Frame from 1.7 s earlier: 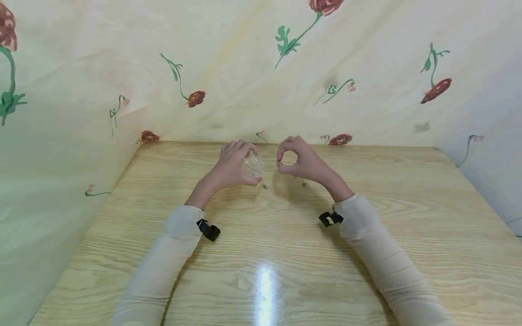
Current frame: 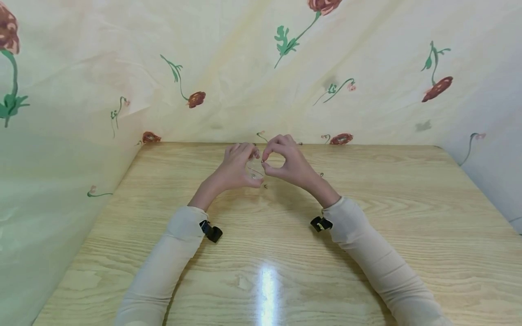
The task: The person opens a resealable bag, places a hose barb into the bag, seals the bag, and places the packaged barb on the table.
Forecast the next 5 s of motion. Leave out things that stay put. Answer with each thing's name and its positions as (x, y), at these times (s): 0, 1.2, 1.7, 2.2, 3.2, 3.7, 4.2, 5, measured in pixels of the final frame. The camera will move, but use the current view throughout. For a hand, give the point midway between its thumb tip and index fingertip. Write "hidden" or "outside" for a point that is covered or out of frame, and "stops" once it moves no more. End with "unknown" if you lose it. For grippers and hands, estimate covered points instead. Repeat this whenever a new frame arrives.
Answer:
right hand: (273, 163) (271, 165) (272, 165) (273, 165) (281, 170) (281, 178) (279, 185) (275, 189)

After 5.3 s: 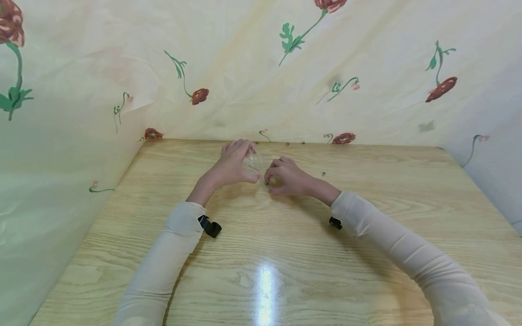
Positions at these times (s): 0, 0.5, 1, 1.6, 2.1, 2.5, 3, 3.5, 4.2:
small metal hose barb: (267, 185) (267, 187) (267, 188) (269, 189) (269, 188) (272, 187) (275, 180) (276, 172) (275, 168)
right hand: (277, 188) (278, 188) (276, 189) (278, 191) (280, 192) (284, 190) (285, 182) (286, 173) (284, 169)

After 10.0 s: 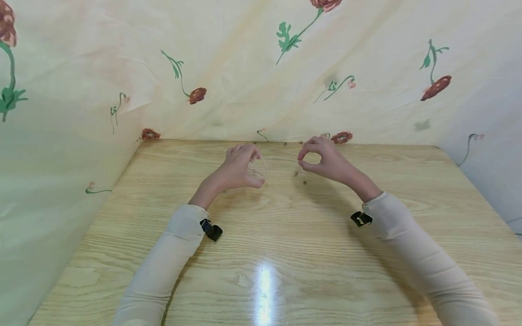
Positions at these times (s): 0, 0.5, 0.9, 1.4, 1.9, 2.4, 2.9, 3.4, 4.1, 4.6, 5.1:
right hand: (309, 163) (320, 165) (326, 168) (330, 171) (332, 172) (331, 174) stops

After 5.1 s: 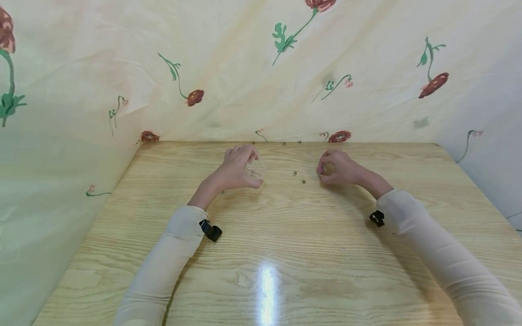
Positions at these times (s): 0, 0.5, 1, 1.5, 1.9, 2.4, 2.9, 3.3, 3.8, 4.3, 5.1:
small metal hose barb: (319, 175) (310, 172) (300, 167) (292, 161) (284, 157) (272, 154) (267, 159) (265, 161) (263, 163) (261, 165) hidden
right hand: (330, 176) (323, 173) (311, 168) (302, 163) (294, 159) (281, 156) (277, 160) (275, 162) (272, 164) stops

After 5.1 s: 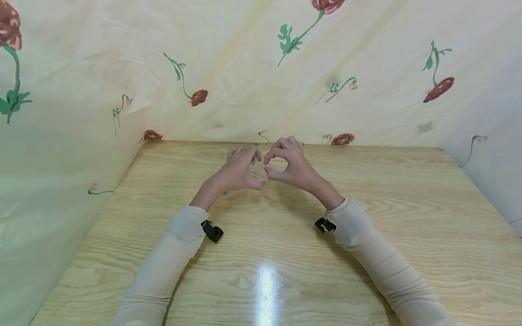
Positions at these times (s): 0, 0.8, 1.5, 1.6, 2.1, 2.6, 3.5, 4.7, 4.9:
right hand: (274, 167) (280, 163) (295, 163) (297, 164) (306, 167) (311, 172) (316, 180) (316, 184) (316, 184)

